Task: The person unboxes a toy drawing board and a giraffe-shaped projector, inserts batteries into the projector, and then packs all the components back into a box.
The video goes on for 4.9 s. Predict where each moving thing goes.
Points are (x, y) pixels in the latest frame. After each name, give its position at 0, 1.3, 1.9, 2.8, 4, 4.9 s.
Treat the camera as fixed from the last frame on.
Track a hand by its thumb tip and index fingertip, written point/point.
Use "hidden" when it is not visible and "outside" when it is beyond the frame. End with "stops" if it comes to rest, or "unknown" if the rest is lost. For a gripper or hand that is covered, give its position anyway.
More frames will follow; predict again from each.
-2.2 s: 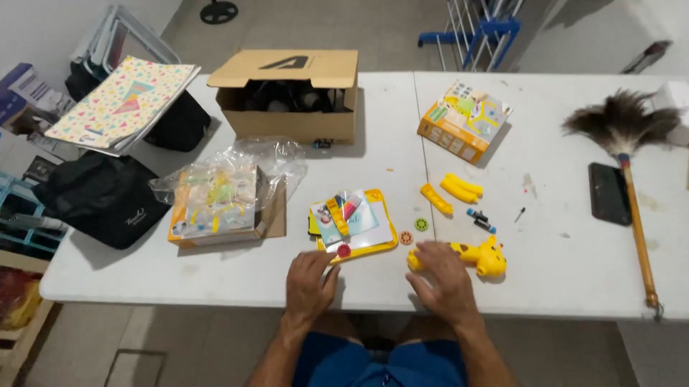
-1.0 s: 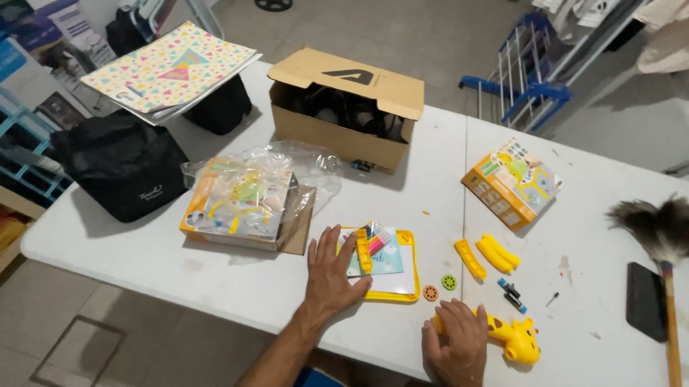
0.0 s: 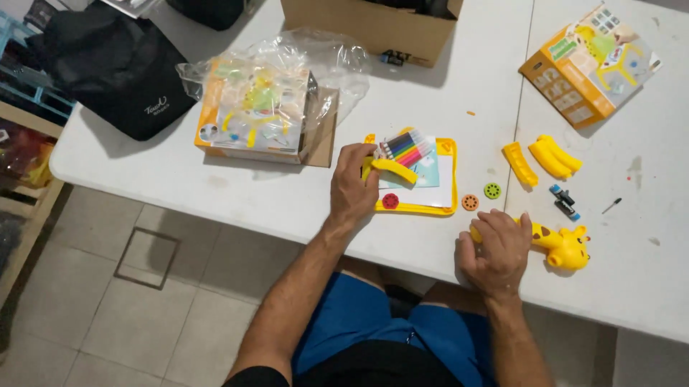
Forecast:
yellow giraffe projector: (547, 240) (547, 240) (547, 240) (547, 238) (452, 232) (484, 266)
curved yellow plastic leg: (394, 169) (395, 187) (442, 107) (466, 122) stops
light blue booklet: (424, 170) (422, 116) (417, 113) stops
pack of colored markers: (405, 147) (432, 102) stops
small black and yellow eraser: (366, 171) hidden (374, 166) (383, 121) (370, 114) (370, 114)
left hand: (377, 171)/(377, 147) (375, 186)/(389, 156) (379, 171)/(384, 151) (387, 128)/(392, 101) (431, 232)/(457, 226) (472, 283)/(455, 246)
right hand: (462, 229)/(472, 220) (444, 96)/(455, 71) (439, 122)/(439, 103) (531, 254)/(552, 226) (452, 284)/(469, 267) (490, 271)/(511, 210)

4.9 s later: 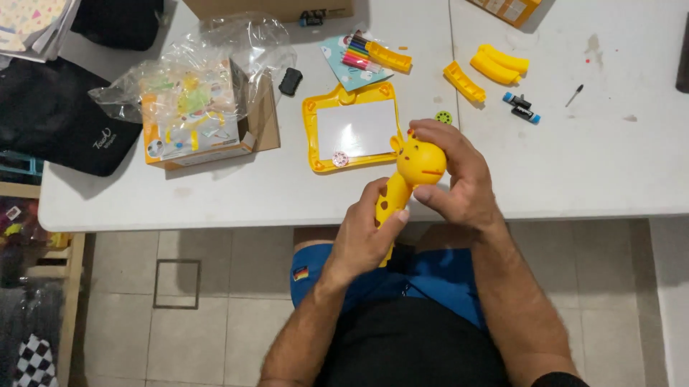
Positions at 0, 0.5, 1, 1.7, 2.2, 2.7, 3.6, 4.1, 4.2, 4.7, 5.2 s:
yellow giraffe projector: (402, 188) (421, 189) (431, 192) (437, 198) (424, 202) (416, 217) (415, 211) (422, 203) (422, 204) (418, 198) (417, 197)
left hand: (407, 210)/(395, 182) (422, 222)/(406, 181) (422, 224)/(415, 183) (429, 231)/(422, 187) (418, 230)/(422, 196) (406, 215)/(436, 211) (426, 232)/(418, 205) (421, 242)/(412, 188) (419, 243)/(413, 187) (426, 232)/(413, 182) (423, 228)/(414, 186)
right hand: (414, 193)/(423, 127) (447, 212)/(447, 153) (483, 190)/(469, 147) (491, 185)/(480, 153) (496, 181)/(456, 154) (414, 204)/(426, 148) (418, 194)/(428, 152) (457, 193)/(457, 153) (456, 193)/(456, 152) (454, 187)/(462, 147) (491, 200)/(468, 137)

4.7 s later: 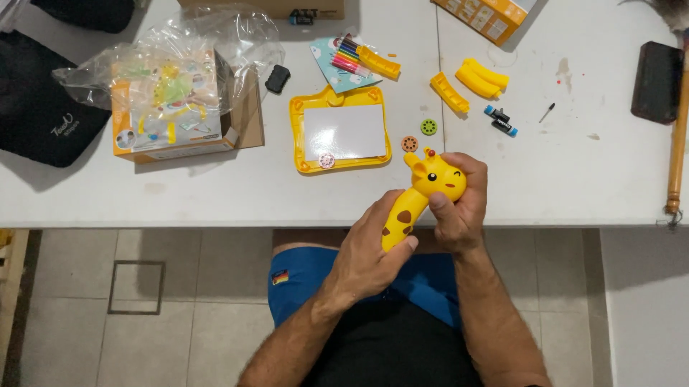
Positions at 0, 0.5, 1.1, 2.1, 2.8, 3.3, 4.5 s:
yellow giraffe projector: (412, 204) (410, 204) (372, 164) (369, 167) (366, 166) (364, 170) (368, 177)
yellow battery cover: hidden hidden hidden (374, 200) (467, 161) (471, 166) (471, 166)
black and blue battery: (504, 128) (504, 128) (504, 128) (504, 128) (504, 128) hidden (409, 211)
left hand: (417, 238)/(405, 188) (413, 235)/(403, 192) (369, 166)/(389, 162) (355, 164)/(384, 166) (346, 155)/(379, 155) (347, 157)/(380, 161) (350, 175)/(382, 165)
right hand: (445, 195)/(452, 156) (482, 209)/(458, 147) (405, 186)/(411, 174) (349, 206)/(376, 173) (454, 178)/(464, 179) (500, 129)/(503, 118) (414, 218)/(413, 201)

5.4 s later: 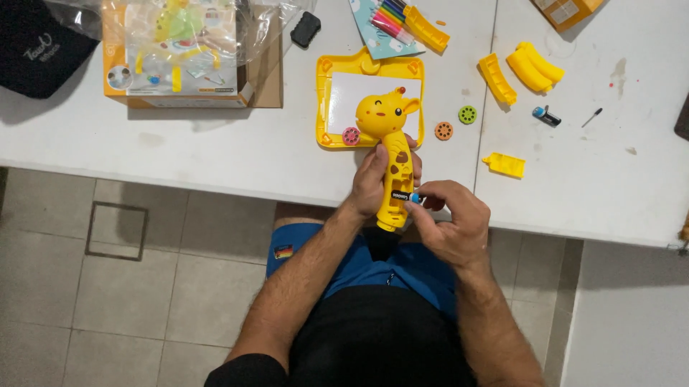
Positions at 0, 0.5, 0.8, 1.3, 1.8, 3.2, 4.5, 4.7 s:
yellow giraffe projector: (395, 156) (394, 157) (399, 156) (405, 154) (418, 136) (329, 133) (409, 166) (408, 165)
black and blue battery: (406, 197) (397, 193) (398, 194) (405, 194) (417, 183) (339, 170) hidden hidden
black and blue battery: outside outside outside outside outside outside (421, 202) (419, 201)
left hand: (377, 147)/(413, 146) (376, 149)/(413, 147) (380, 146)/(415, 145) (382, 142)/(424, 142) (395, 123)/(442, 122) (314, 129)/(343, 117) (418, 173)/(427, 142) (409, 170)/(423, 137)
right hand: (405, 201)/(417, 190) (398, 194)/(403, 190) (398, 192)/(401, 189) (402, 200)/(407, 187) (389, 225)/(413, 187) (375, 35)/outside (411, 206)/(424, 194) (408, 203)/(420, 196)

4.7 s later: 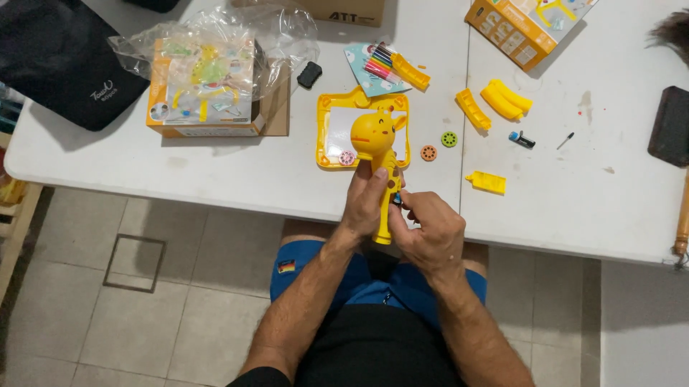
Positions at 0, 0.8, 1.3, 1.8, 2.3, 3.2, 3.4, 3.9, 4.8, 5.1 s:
black and blue battery: (397, 201) (398, 201) (395, 199) (385, 204) (389, 213) (394, 210) (393, 214) (396, 209) hidden hidden
black and blue battery: (522, 140) (522, 140) (522, 140) (522, 140) (525, 135) (436, 210) (411, 230) (406, 222) (394, 220) (395, 218)
left hand: (385, 172)/(399, 148) (384, 169)/(403, 155) (375, 161)/(400, 154) (365, 159)/(395, 154) (371, 168)/(400, 162) (378, 167)/(410, 161) (376, 170)/(410, 164) (375, 170)/(405, 162) (376, 172)/(402, 163) (381, 177)/(408, 166)
right hand: (388, 203)/(398, 197) (385, 202)/(398, 203) (386, 205)/(395, 204) (503, 165)/(515, 160) (525, 144)/(527, 121) (412, 240)/(385, 219) (403, 234)/(412, 214) (400, 223)/(417, 221) (386, 230)/(422, 178) (386, 234)/(414, 174)

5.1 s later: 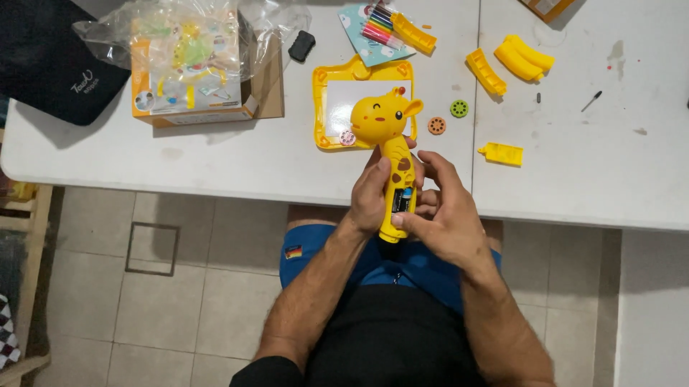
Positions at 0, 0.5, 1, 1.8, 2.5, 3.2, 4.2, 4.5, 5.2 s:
yellow giraffe projector: (396, 161) (403, 157) (399, 150) (404, 150) (443, 122) (430, 126) (447, 117) stops
pink slide disc: (348, 138) (348, 138) (348, 138) (348, 138) (348, 138) (346, 133) (398, 100) (412, 89) (409, 88)
left hand: (383, 162)/(413, 147) (396, 172)/(407, 133) (403, 154)/(401, 128) (400, 158)/(405, 128) (409, 182)/(411, 160) (347, 142)/(346, 137) (398, 103)/(403, 97) (408, 91)/(411, 88) (395, 86)/(403, 91)
right hand: (391, 222)/(421, 154) (405, 201)/(424, 157) (405, 189)/(414, 157) (401, 210)/(406, 173) (418, 141)/(452, 122) (410, 143)/(439, 123) (419, 158)/(439, 134) (428, 158)/(440, 132) (427, 159)/(438, 129)

